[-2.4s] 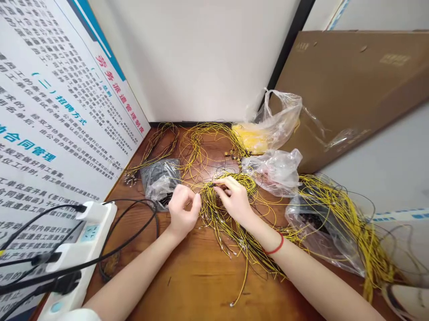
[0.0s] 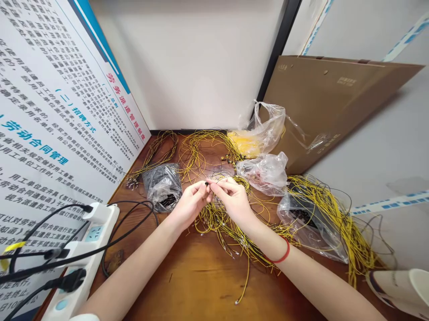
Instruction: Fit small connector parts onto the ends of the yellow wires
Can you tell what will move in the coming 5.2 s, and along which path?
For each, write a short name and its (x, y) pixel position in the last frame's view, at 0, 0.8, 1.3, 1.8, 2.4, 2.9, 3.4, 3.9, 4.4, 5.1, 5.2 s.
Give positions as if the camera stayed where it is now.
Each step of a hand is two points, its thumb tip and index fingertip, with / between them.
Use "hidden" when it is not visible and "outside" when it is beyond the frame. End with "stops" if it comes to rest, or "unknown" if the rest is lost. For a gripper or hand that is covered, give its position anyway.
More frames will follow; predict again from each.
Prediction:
small black connector: (207, 183) (206, 189) (207, 189) (207, 187) (200, 182) (198, 181) (202, 183) (207, 186) stops
left hand: (210, 183)/(208, 193) (209, 189)/(206, 198) (208, 187)/(207, 197) (209, 187)/(207, 198) (203, 184)/(205, 190) (201, 181)/(205, 185) (204, 184)/(207, 189) (207, 189)/(209, 194) stops
right hand: (209, 185)/(204, 183) (347, 74)/(324, 72) (354, 72)/(331, 65) (207, 186)/(206, 187) (213, 184)/(213, 189) (214, 184)/(212, 188) (208, 187)/(207, 188) stops

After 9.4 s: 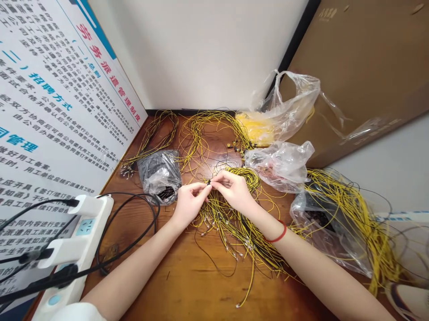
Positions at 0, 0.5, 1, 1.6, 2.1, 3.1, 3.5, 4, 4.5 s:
left hand: (213, 186)/(212, 192) (207, 179)/(207, 182) (209, 182)/(210, 185) (209, 181)/(209, 185) (210, 184)/(211, 190) (211, 182)/(209, 195) stops
right hand: (211, 183)/(212, 184) (211, 183)/(210, 188) (206, 188)/(207, 184) (210, 184)/(208, 183) (214, 181)/(213, 182) (214, 180)/(214, 185) (212, 177)/(215, 177) (221, 178)/(219, 182) (217, 177)/(219, 181)

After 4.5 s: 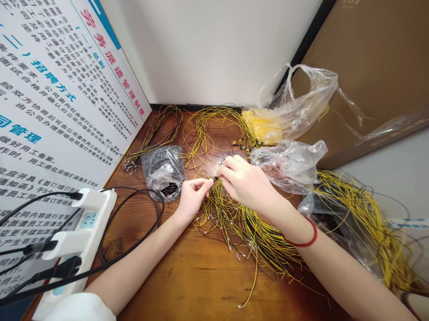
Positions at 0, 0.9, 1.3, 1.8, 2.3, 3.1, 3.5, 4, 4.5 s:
right hand: (223, 175)/(224, 179) (221, 176)/(220, 180) (220, 175)/(219, 179) (216, 176)/(216, 178) stops

